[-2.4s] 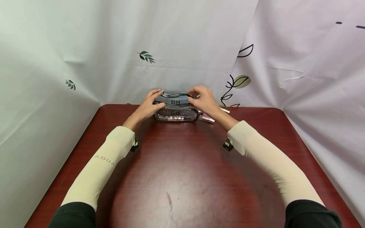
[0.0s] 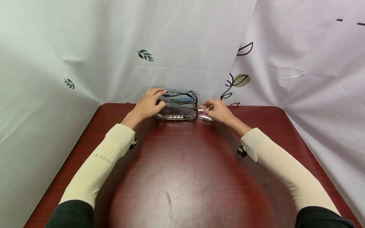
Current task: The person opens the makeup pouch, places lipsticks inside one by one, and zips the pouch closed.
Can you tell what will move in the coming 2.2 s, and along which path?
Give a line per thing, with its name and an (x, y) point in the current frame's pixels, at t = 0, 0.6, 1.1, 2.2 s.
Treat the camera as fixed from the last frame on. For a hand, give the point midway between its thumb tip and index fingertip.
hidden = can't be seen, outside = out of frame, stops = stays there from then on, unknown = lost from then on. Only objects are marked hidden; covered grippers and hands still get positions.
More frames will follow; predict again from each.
rose and silver lipstick tube: (206, 118) (206, 118) (205, 118) (208, 107)
right hand: (202, 108) (202, 116) (204, 119) (204, 107)

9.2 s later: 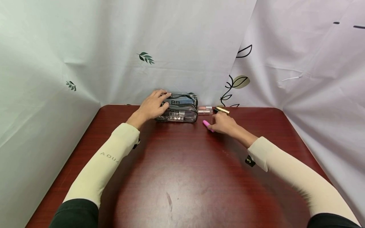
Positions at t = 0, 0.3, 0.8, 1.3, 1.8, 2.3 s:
bright pink lipstick: (208, 125) (208, 125) (207, 125) (207, 122) (206, 117) (206, 108)
right hand: (209, 127) (209, 129) (209, 129) (208, 125) (207, 118) (207, 110)

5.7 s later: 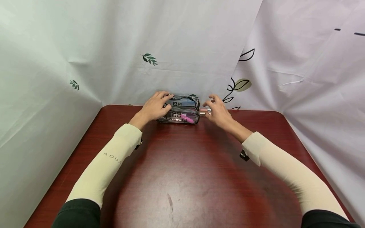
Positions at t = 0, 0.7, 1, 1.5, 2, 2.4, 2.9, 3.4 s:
right hand: (203, 110) (213, 111) (217, 113) (222, 115) (223, 120) (223, 121) (220, 116) (212, 112)

